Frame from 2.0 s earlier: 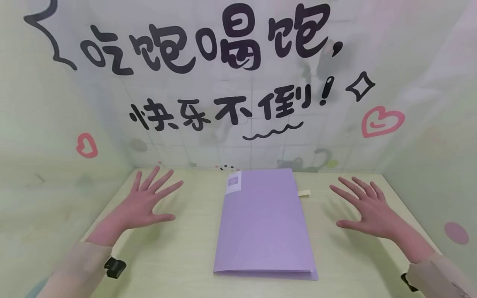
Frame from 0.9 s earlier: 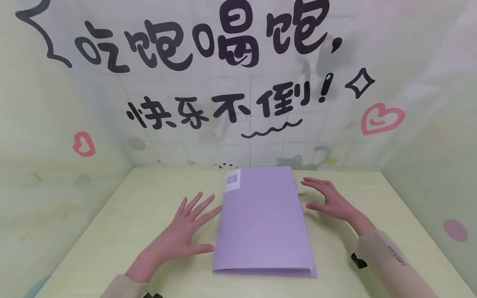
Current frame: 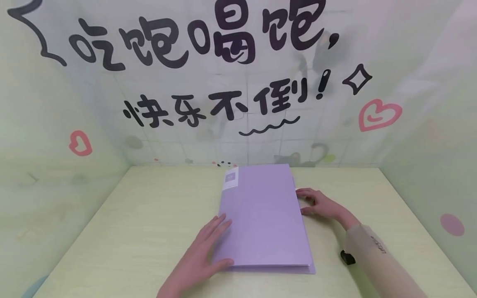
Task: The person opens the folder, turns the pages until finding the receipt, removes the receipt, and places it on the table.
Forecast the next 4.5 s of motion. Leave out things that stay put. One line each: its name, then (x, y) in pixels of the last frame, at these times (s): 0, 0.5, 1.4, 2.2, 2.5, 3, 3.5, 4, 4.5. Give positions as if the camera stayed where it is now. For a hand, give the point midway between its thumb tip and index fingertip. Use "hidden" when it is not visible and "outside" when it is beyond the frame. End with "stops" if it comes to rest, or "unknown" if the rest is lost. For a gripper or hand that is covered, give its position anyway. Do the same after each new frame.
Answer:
purple folder: (262, 217) (262, 217) (261, 216) (258, 214) (253, 212) (239, 211) (225, 212) (218, 212) (215, 213)
left hand: (226, 240) (247, 246) (252, 259) (236, 251) (226, 247) (206, 247) (190, 242) (170, 241) (143, 240)

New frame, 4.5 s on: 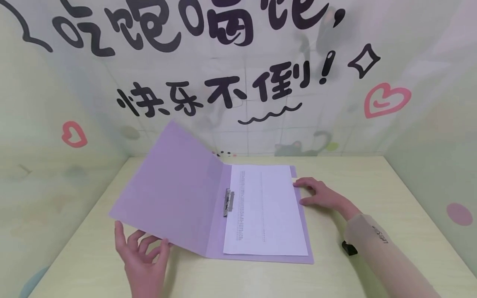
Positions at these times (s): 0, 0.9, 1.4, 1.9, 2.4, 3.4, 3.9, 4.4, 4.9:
left hand: (139, 234) (110, 223) (104, 223) (106, 233) (112, 242) (125, 246) (132, 244) (137, 242) (139, 241)

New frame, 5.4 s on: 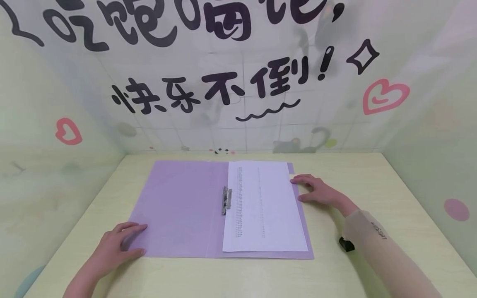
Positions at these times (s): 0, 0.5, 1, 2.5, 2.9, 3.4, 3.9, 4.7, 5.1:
right hand: (288, 190) (287, 188) (280, 171) (281, 175) (281, 174) (280, 174) (282, 171) (280, 172) (278, 166)

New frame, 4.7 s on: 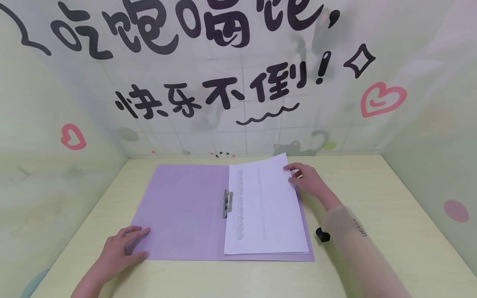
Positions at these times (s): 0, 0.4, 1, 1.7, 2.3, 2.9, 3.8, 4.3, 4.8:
white printed page: (264, 205) (264, 204) (262, 199) (248, 195) (218, 197) (199, 206) (197, 211) stops
right hand: (281, 174) (278, 169) (270, 154) (245, 142) (206, 141) (189, 158) (184, 183) (185, 188) (186, 192)

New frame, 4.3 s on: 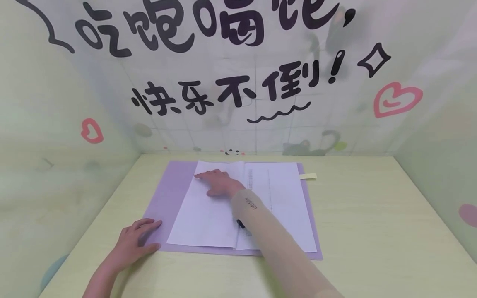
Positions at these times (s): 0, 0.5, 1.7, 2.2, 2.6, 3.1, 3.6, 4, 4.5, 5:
left hand: (154, 234) (155, 234) (185, 243) stops
right hand: (196, 184) (196, 187) (196, 188) (195, 188) (198, 178) (227, 165) (264, 159) (287, 167) (292, 183) (293, 186)

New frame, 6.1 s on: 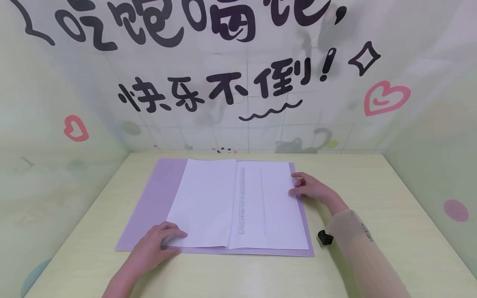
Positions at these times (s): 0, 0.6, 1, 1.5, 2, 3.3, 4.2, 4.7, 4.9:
white printed page: (265, 204) (268, 202) (266, 201) (268, 203) (269, 204) (263, 207) (241, 208) (232, 201) (222, 199)
right hand: (284, 184) (284, 180) (286, 178) (284, 182) (286, 183) (285, 176) (260, 157) (237, 146) (226, 144)

